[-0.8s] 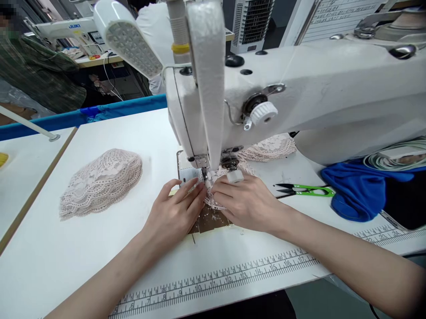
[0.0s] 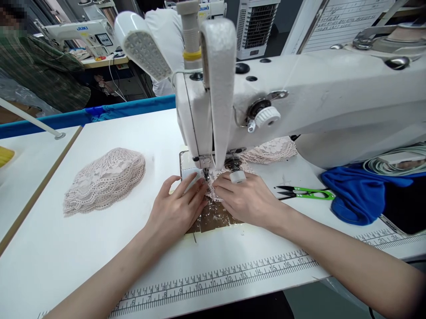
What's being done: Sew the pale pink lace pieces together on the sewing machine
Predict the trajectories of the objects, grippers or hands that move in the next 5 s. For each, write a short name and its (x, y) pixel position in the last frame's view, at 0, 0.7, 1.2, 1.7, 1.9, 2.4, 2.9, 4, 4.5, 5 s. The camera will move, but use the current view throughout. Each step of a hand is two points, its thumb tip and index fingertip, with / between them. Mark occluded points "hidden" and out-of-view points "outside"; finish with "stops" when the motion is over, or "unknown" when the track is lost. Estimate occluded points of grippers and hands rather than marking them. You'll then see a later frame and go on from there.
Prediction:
pale pink lace piece: (216, 182) (214, 178) (214, 177) (215, 175) (214, 176) (213, 173) (216, 168) (218, 183) (244, 249) (233, 284)
left hand: (204, 197)/(209, 185) (206, 202)/(209, 192) (205, 200)/(210, 190) (205, 197)/(209, 186) (204, 197)/(209, 186) (204, 194)/(206, 183) (202, 189)/(205, 178) (206, 206)/(213, 203) (204, 210)/(212, 208) outside
right hand: (224, 189)/(220, 194) (222, 192)/(217, 196) (222, 192)/(220, 197) (225, 192)/(212, 188) (227, 194)/(212, 192) (226, 192)/(211, 188) (225, 188)/(210, 182) (214, 194)/(213, 205) (220, 237)/(218, 235) (223, 234)/(203, 249)

